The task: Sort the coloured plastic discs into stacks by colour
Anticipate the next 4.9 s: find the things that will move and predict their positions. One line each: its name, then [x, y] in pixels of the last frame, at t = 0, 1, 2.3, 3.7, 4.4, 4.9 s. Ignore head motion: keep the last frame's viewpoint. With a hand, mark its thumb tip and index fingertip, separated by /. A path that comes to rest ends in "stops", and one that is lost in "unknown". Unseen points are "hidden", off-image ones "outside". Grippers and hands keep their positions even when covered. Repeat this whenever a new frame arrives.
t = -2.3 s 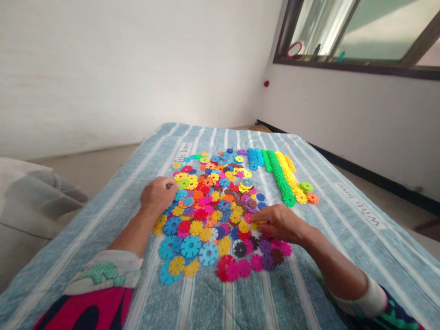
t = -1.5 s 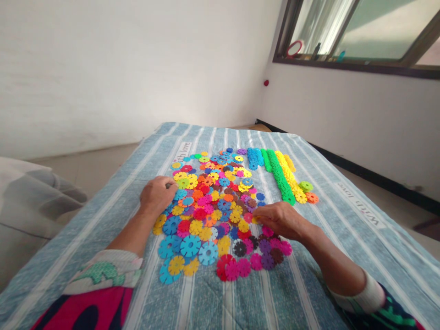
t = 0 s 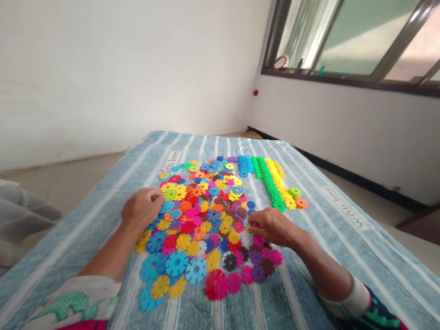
yellow plastic disc: [250, 227] [283, 176] [283, 176] [279, 178] stops
yellow plastic disc: [234, 237] [234, 237] [234, 237] [235, 238] [225, 229] [224, 228]
right hand: [252, 229]/[255, 232] [278, 177]/[284, 177] [279, 180]/[281, 175] [238, 247]/[234, 236] [230, 235]/[231, 230] [228, 234]/[226, 228]

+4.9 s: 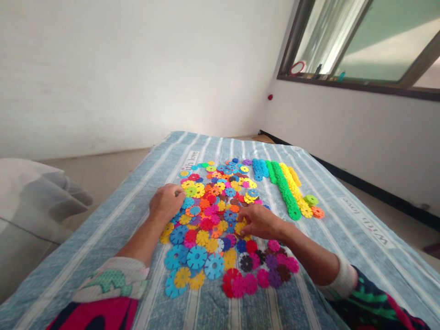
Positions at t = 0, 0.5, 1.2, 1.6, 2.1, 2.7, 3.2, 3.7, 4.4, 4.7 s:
yellow plastic disc: [241, 227] [279, 193] [299, 183] stops
yellow plastic disc: hidden [244, 233] [244, 233] [244, 233] [244, 233] [244, 233] [246, 235] [248, 235] [253, 228] [243, 222]
right hand: [243, 234]/[241, 228] [278, 195]/[283, 195] [296, 187]/[301, 184] [297, 187]/[299, 183] [298, 187]/[299, 183] [283, 198]/[284, 201] [248, 243]/[242, 236] [247, 240]/[246, 233] [257, 229]/[262, 231] [250, 224]/[255, 226]

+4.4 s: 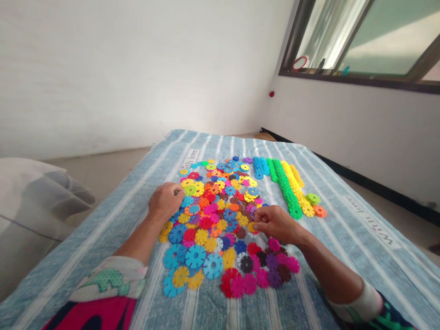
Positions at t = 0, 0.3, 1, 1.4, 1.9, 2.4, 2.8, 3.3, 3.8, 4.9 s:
yellow plastic disc: [252, 227] [243, 221] [243, 219] [243, 221] [244, 221] [290, 180] [303, 180] [303, 183] [302, 184] hidden
right hand: [256, 228]/[262, 230] [249, 223]/[254, 225] [245, 225]/[250, 222] [247, 225]/[250, 224] [249, 224]/[249, 224] [289, 183]/[293, 184] [301, 181]/[306, 182] [299, 185]/[303, 184] [298, 187]/[302, 185] [282, 190]/[282, 192]

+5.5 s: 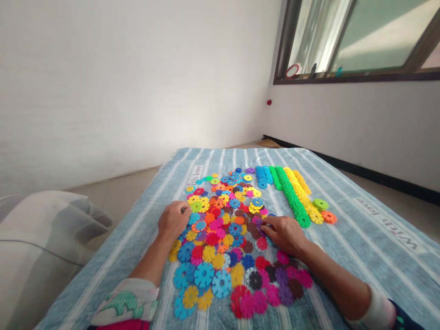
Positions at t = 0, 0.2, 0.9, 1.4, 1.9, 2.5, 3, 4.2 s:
right hand: [263, 226]/[262, 227] [262, 227]/[261, 229] [259, 226]/[264, 234] [261, 225]/[264, 233] [261, 222]/[262, 230] [261, 221]/[262, 228] [261, 222]/[262, 230] [260, 212]/[262, 210]

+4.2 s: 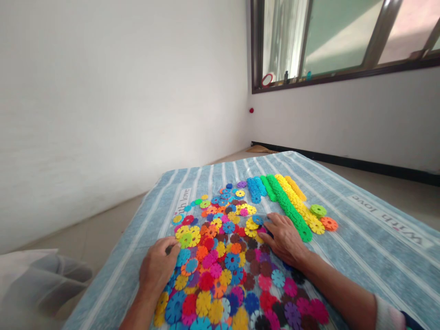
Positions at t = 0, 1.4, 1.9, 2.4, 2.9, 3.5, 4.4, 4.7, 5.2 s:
right hand: [260, 233]/[262, 229] [259, 234]/[263, 235] [265, 233]/[269, 241] [261, 238]/[263, 238] [260, 241]/[260, 238] [260, 242]/[258, 232] [259, 239]/[258, 228] [259, 238]/[260, 229] [260, 238]/[261, 229]

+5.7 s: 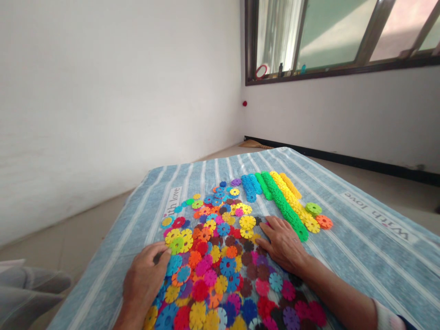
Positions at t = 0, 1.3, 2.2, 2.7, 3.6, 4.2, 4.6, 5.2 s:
right hand: [257, 240]/[259, 230] [258, 239]/[264, 238] [261, 236]/[264, 239] [265, 233]/[268, 240] stops

